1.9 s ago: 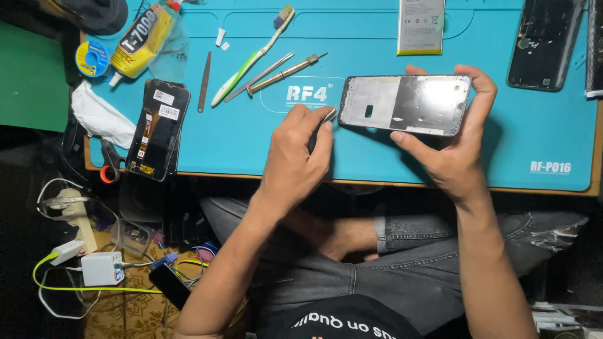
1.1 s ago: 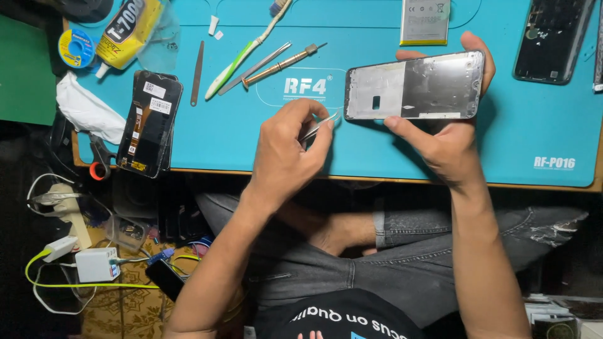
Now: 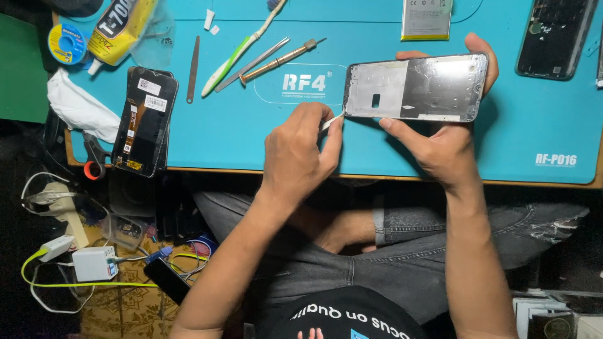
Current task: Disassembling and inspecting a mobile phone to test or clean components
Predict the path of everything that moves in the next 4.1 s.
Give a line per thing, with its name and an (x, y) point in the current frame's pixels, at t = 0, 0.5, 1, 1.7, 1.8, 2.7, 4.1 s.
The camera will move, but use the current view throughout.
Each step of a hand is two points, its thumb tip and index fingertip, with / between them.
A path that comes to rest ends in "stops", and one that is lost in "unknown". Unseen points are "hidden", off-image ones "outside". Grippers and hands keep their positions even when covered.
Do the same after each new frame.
metal tweezers: (327, 124) (323, 128) (322, 127) (314, 128) (315, 128) (315, 127) (319, 122)
right hand: (390, 127)/(402, 88) (391, 126)/(406, 85) (370, 115)/(398, 101) (389, 128)/(415, 71) (390, 127)/(414, 74) (388, 126)/(407, 78) (390, 126)/(404, 90)

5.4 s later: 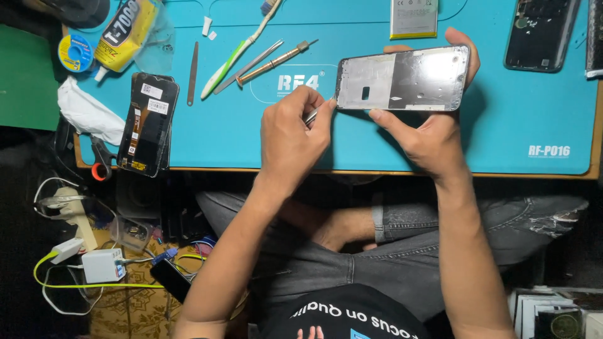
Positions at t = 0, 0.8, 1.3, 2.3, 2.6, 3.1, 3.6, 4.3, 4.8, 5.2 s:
metal tweezers: (312, 116) (313, 113) (315, 104) (313, 104) (313, 104) (314, 98) (318, 90) stops
left hand: (328, 104)/(320, 114) (328, 102)/(323, 113) (330, 91)/(326, 102) (328, 90)/(327, 98) (329, 90)/(329, 97) (329, 87)/(327, 95) stops
right hand: (382, 119)/(392, 90) (365, 104)/(389, 91) (368, 104)/(391, 92) (384, 121)/(403, 79) (373, 111)/(389, 94) (385, 121)/(407, 75) (385, 119)/(410, 68) (375, 104)/(395, 86) (384, 120)/(408, 73) (383, 120)/(406, 76)

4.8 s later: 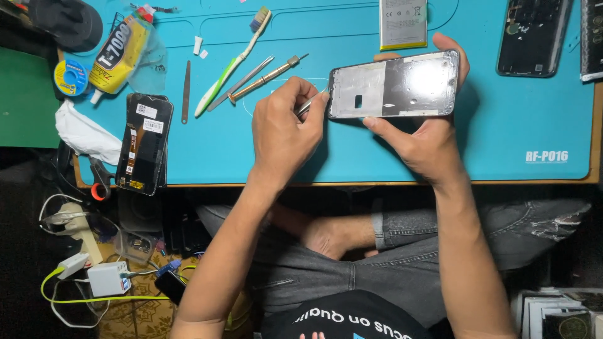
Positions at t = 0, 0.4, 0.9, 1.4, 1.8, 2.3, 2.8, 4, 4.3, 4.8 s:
metal tweezers: (307, 105) (304, 105) (305, 104) (306, 105) (305, 103) (307, 99) (305, 98) (303, 100) (300, 123) (301, 114)
left hand: (318, 97)/(316, 105) (318, 96)/(314, 104) (317, 94)/(315, 104) (319, 93)/(315, 102) (318, 93)/(316, 101) (318, 88)/(316, 98) (320, 88)/(314, 98) (321, 90)/(315, 97) (317, 115)/(313, 122) (317, 106)/(312, 112)
right hand: (374, 127)/(395, 81) (373, 128)/(394, 84) (373, 129)/(398, 76) (373, 129)/(401, 73) (372, 129)/(399, 74) (374, 129)/(396, 82) (373, 128)/(405, 68) (374, 129)/(397, 82) (361, 116)/(381, 104) (364, 124)/(385, 94)

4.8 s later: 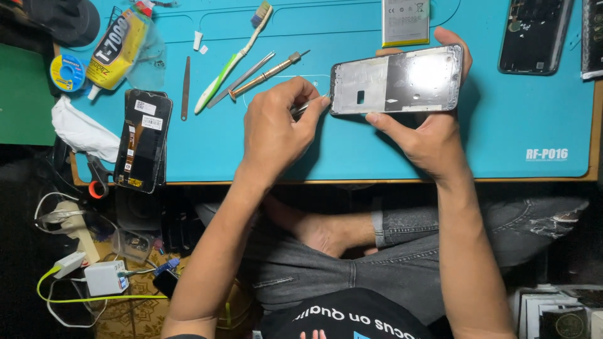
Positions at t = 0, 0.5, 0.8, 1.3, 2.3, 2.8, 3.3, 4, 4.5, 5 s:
metal tweezers: (303, 108) (302, 115) (301, 112) (304, 117) (302, 100) (301, 113) (298, 107) (300, 103) (302, 93) (301, 92)
left hand: (320, 100)/(315, 106) (316, 111)/(313, 116) (317, 107)/(311, 112) (320, 114)/(308, 117) (318, 96)/(310, 99) (318, 114)/(310, 115) (317, 99)/(309, 107) (320, 101)/(311, 102) (321, 86)/(311, 93) (321, 83)/(309, 93)
right hand: (367, 118)/(388, 89) (366, 114)/(388, 85) (363, 117)/(389, 80) (375, 126)/(433, 36) (373, 121)/(437, 35) stops

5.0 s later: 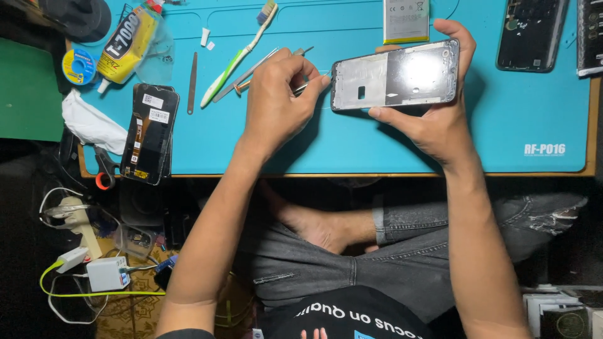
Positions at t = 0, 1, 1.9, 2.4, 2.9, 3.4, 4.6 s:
metal tweezers: (303, 88) (309, 85) (322, 73) (299, 85) (271, 80) (278, 81) (312, 63)
left hand: (323, 79)/(311, 89) (326, 76)/(315, 84) (324, 81)/(320, 81) (305, 88)/(303, 90) (285, 80)/(285, 83) (297, 91)/(290, 90) (311, 73)/(307, 66)

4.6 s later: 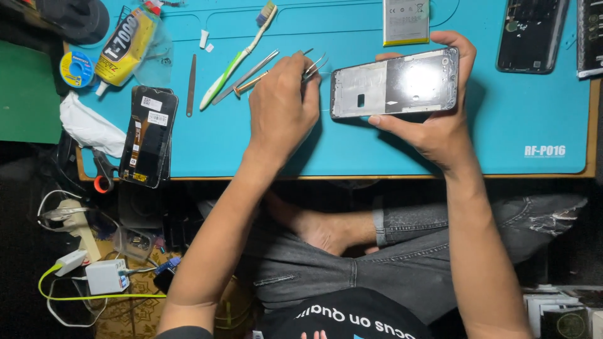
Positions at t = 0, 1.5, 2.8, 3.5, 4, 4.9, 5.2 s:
metal tweezers: (311, 70) (296, 55) (308, 97) (305, 98) (306, 98) (303, 96) (303, 88)
left hand: (310, 79)/(306, 72) (310, 72)/(310, 70) (317, 96)/(311, 101) (318, 94)/(312, 99) (316, 94)/(310, 100) (314, 94)/(310, 98) (308, 89)/(306, 87)

